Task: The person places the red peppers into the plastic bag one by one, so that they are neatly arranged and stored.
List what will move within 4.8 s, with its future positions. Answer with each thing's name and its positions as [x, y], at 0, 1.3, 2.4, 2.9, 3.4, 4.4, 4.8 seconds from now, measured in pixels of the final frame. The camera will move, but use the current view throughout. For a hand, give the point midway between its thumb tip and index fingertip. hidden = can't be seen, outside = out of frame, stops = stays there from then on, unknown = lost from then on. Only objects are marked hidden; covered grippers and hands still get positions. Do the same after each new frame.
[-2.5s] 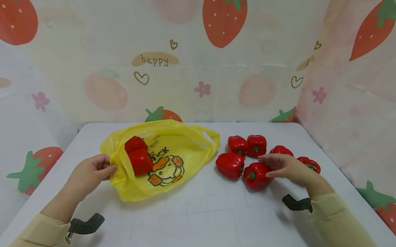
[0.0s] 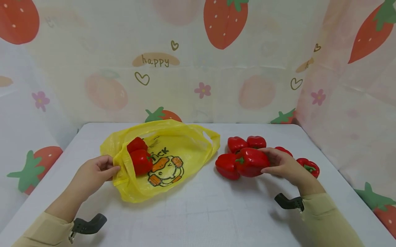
red bell pepper: [252, 162] [191, 149] [169, 153] [166, 151] [162, 149] [163, 149] [165, 149]
right hand: [252, 158] [193, 145] [172, 147] [170, 147] [169, 143] [174, 141] [177, 140]

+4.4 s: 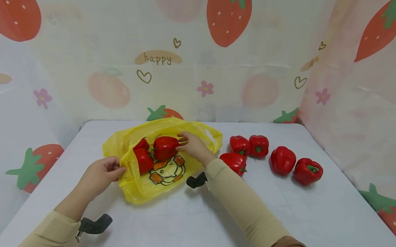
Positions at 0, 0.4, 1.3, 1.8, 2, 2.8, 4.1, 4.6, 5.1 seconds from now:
right hand: [176, 140] [179, 139] [204, 136] [224, 140] [228, 144] [237, 156] [230, 162] [231, 161] [229, 158]

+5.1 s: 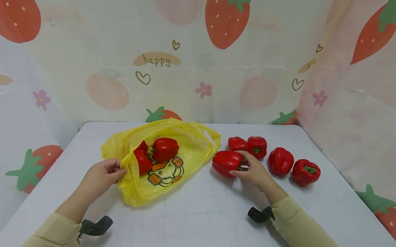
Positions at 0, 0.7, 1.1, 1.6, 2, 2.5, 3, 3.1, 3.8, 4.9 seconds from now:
red bell pepper: [227, 163] [212, 154] [198, 152] [184, 150] [178, 149] [175, 151] [172, 150] [170, 150] [162, 149] [157, 145]
right hand: [227, 159] [213, 151] [200, 148] [186, 146] [180, 145] [179, 146] [177, 144] [175, 144] [168, 144] [163, 144]

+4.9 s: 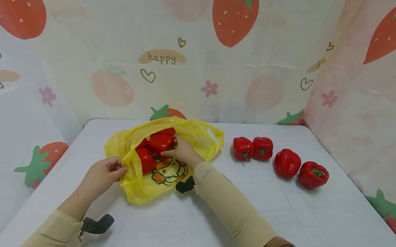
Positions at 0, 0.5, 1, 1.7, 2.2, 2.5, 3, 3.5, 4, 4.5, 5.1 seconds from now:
right hand: [167, 143] [168, 143] [174, 139] [194, 134] [208, 133] [221, 131] [232, 133] [238, 135] [237, 138] [232, 142] [229, 145]

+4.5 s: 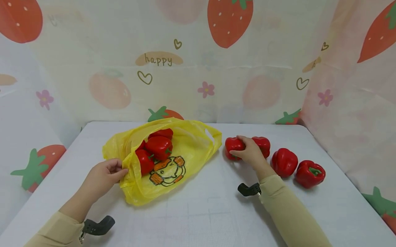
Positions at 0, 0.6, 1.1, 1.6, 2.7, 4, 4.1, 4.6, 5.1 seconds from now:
red bell pepper: [235, 148] [234, 150] [235, 152] [235, 153] [235, 147] [205, 142] [203, 142] [191, 142] [184, 142]
right hand: [229, 142] [227, 145] [230, 148] [233, 149] [233, 145] [206, 140] [203, 140] [192, 139] [185, 139]

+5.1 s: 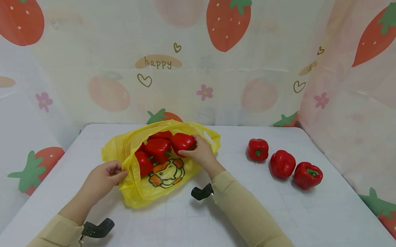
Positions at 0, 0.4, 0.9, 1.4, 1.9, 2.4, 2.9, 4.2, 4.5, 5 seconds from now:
right hand: [184, 141] [183, 141] [184, 144] [186, 146] [189, 144] [195, 139] [207, 134] [249, 130] [253, 132] [253, 137]

